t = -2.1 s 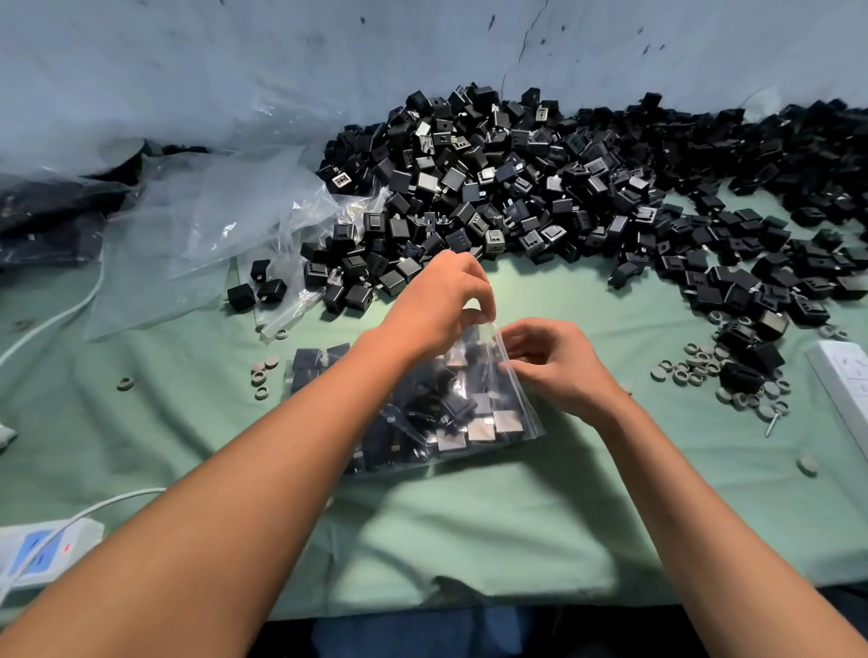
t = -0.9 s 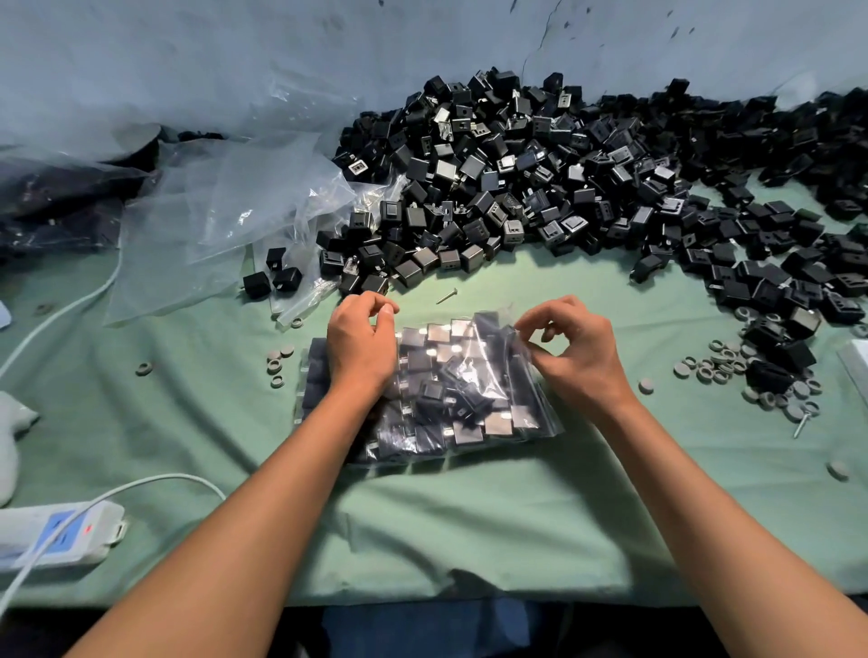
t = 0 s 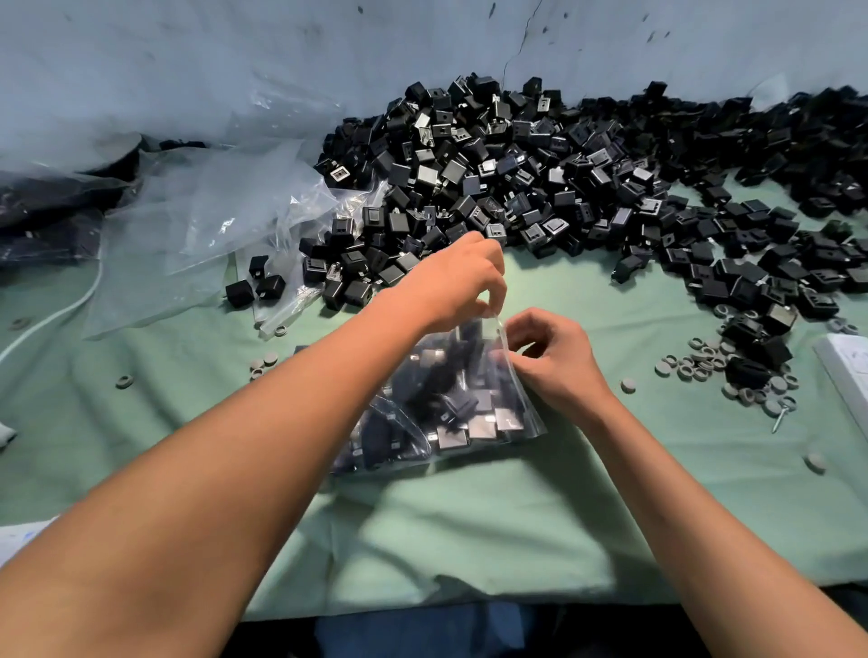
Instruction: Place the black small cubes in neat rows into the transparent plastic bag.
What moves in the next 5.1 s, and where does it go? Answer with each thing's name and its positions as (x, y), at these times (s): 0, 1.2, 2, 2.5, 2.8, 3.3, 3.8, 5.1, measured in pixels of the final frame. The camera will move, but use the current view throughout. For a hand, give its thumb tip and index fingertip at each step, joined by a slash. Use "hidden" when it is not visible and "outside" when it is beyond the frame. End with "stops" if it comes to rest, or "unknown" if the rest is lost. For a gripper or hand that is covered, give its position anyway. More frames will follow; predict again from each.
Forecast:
small black cube: hidden hidden (525, 350) (502, 353) (466, 369) hidden hidden hidden
small black cube: hidden hidden (500, 275) (500, 275) (500, 275) (500, 275) (506, 286) (485, 359)
left hand: (492, 314)/(497, 315) (494, 346)/(471, 321) (477, 339)/(468, 320) (453, 311)/(456, 303) (410, 280)/(427, 284) (458, 316)/(450, 306) (461, 329)/(450, 325) (459, 325)/(450, 330)
right hand: (489, 359)/(497, 341) (468, 286)/(448, 251) (515, 358)/(509, 334) (515, 348)/(503, 347) (526, 337)/(509, 320) (502, 333)/(490, 317) (502, 300)/(500, 295) (474, 356)/(488, 356)

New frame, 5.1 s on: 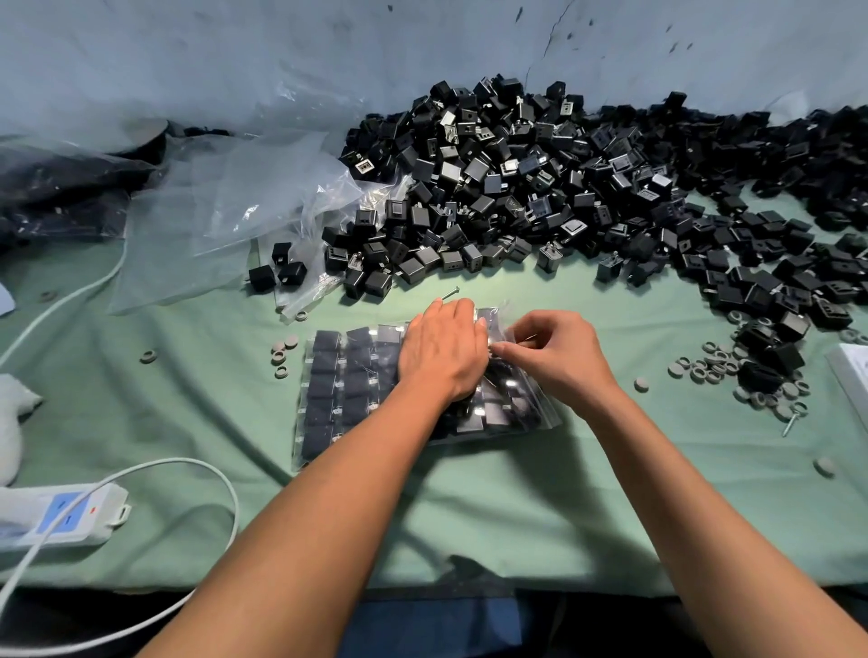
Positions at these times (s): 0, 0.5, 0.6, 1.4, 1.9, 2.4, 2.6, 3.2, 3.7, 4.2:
small black cube: (549, 258) (549, 258) (549, 258) (549, 268) (551, 288) (518, 355) (498, 354) hidden hidden hidden
left hand: (479, 316)/(469, 322) (482, 311)/(469, 313) (484, 312)/(472, 313) (478, 329)/(464, 302) (474, 332)/(463, 302) (472, 331)/(462, 311) (474, 330)/(463, 308) (471, 325)/(461, 309) (365, 259)/(381, 271) (489, 312)/(479, 295)
right hand: (493, 347)/(506, 348) (524, 329)/(526, 329) (520, 328)/(523, 329) (544, 278)/(542, 266) (543, 294)/(552, 299) (520, 353)/(515, 348) (522, 339)/(516, 341) (521, 344)/(527, 340) (514, 344)/(521, 329) (513, 334)/(520, 325)

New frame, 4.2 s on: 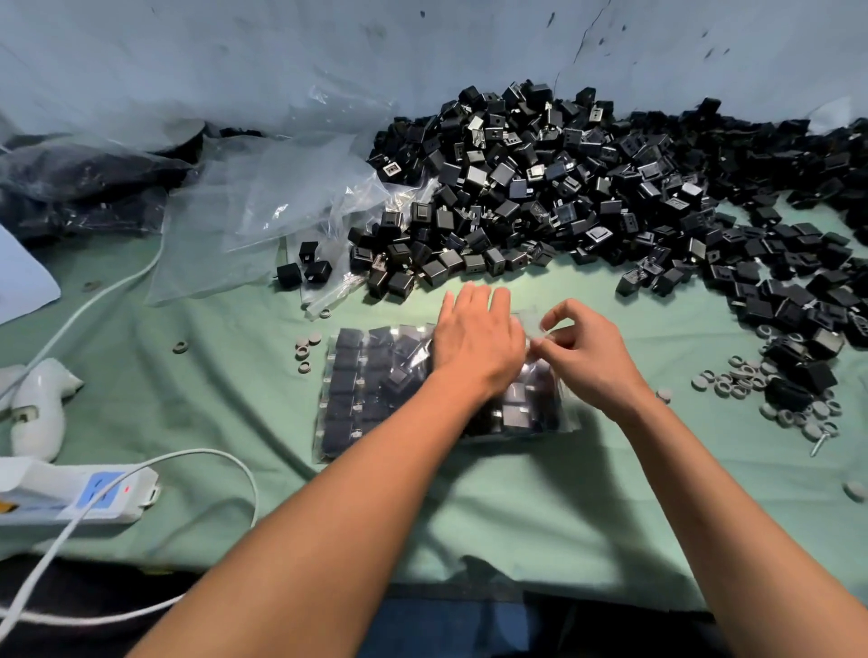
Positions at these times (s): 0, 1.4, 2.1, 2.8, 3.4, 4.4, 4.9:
small black cube: hidden (553, 337) (524, 362) hidden hidden hidden hidden
small black cube: hidden hidden hidden hidden hidden (587, 317) (527, 361)
left hand: (511, 317)/(501, 299) (496, 328)/(483, 328) (491, 313)/(480, 297) (470, 289)/(462, 277) (495, 331)/(480, 330) stops
right hand: (534, 340)/(542, 331) (565, 349)/(562, 345) (527, 352)/(541, 354) (531, 353)/(533, 333) (555, 288)/(527, 250) (569, 316)/(569, 315) (560, 323)/(540, 350)

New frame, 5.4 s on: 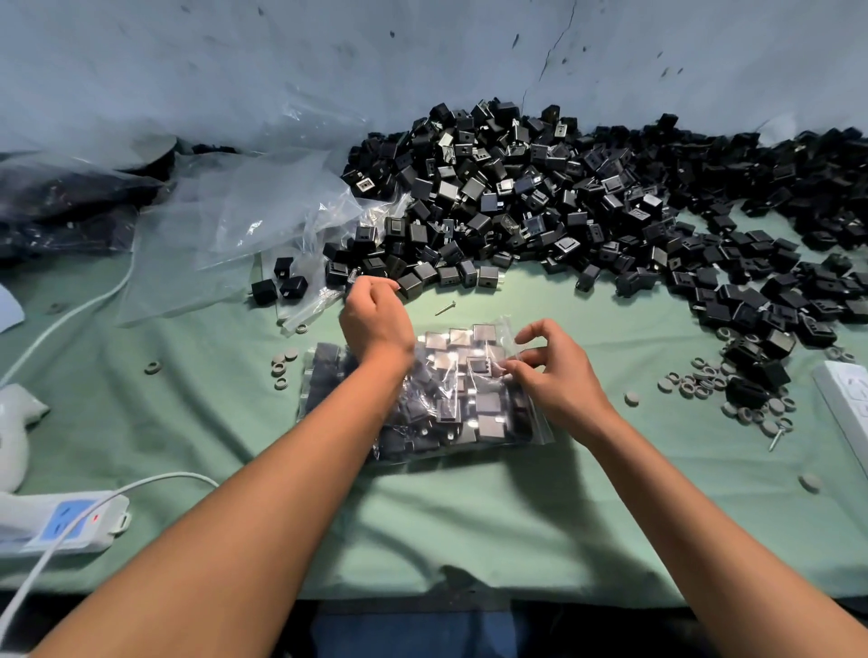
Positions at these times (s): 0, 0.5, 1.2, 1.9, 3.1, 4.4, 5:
small black cube: hidden hidden hidden (533, 303) (537, 333) (503, 368) hidden
left hand: (375, 291)/(399, 288) (512, 363)/(513, 356) (304, 310)/(329, 304) (347, 278)/(371, 276) (440, 296)/(458, 306) (462, 324)/(464, 336) (462, 321)/(464, 336)
right hand: (508, 361)/(519, 343) (524, 345)/(524, 327) (481, 300)/(455, 271) (527, 305)/(523, 294) (529, 341)/(541, 315) (487, 385)/(506, 372) (501, 371)/(510, 368)

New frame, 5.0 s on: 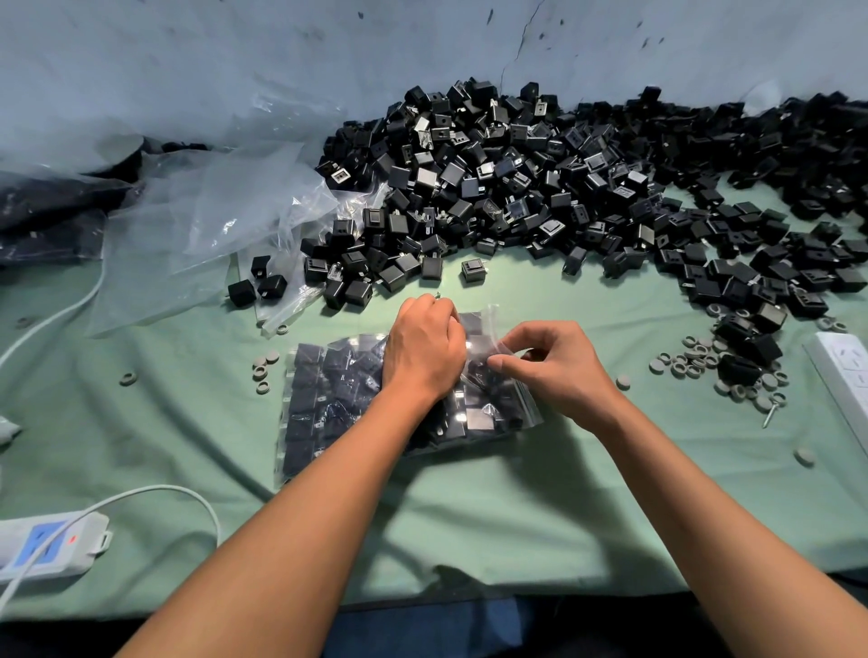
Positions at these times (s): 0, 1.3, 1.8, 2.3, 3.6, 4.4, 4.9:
small black cube: (473, 270) (476, 282) (523, 344) hidden hidden hidden hidden
left hand: (446, 313)/(449, 328) (454, 328)/(447, 334) (454, 326)/(448, 331) (455, 323)/(447, 329) (387, 311)/(401, 317) (351, 327)/(352, 341) (455, 346)/(428, 314)
right hand: (488, 362)/(497, 359) (483, 293)/(462, 275) (513, 364)/(512, 336) (485, 341)/(497, 333) (481, 351)/(486, 319) (465, 386)/(456, 350) (461, 278)/(460, 274)

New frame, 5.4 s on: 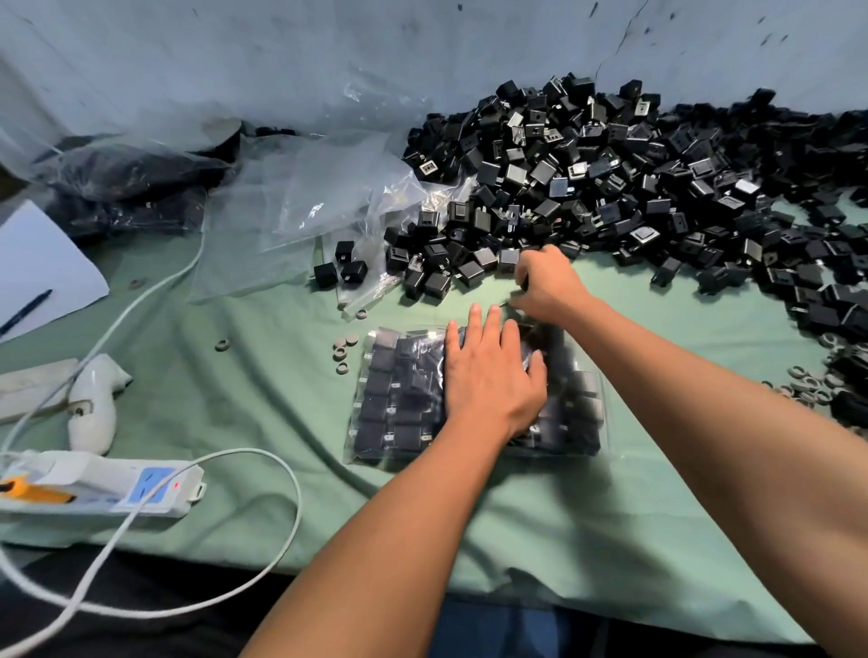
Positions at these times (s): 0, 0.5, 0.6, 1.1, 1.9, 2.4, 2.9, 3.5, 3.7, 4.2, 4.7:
small black cube: (509, 261) (509, 261) (509, 261) (509, 261) (509, 261) (509, 261) (508, 262) (600, 284) (613, 358) (586, 359) (562, 372)
left hand: (534, 351)/(506, 316) (529, 355)/(506, 313) (528, 354)/(507, 315) (529, 353)/(508, 314) (462, 304)/(473, 312) (520, 339)/(510, 325) (531, 355)/(514, 327) (530, 355)/(515, 314) stops
right hand: (518, 298)/(518, 287) (603, 354)/(610, 354) (592, 359)/(595, 357) (548, 367)/(573, 376) (581, 370)/(585, 364) (560, 363)/(575, 359) (525, 279)/(504, 254) (589, 300)/(605, 280) (611, 378)/(609, 348) (581, 369)/(575, 349) (564, 366)/(556, 365)

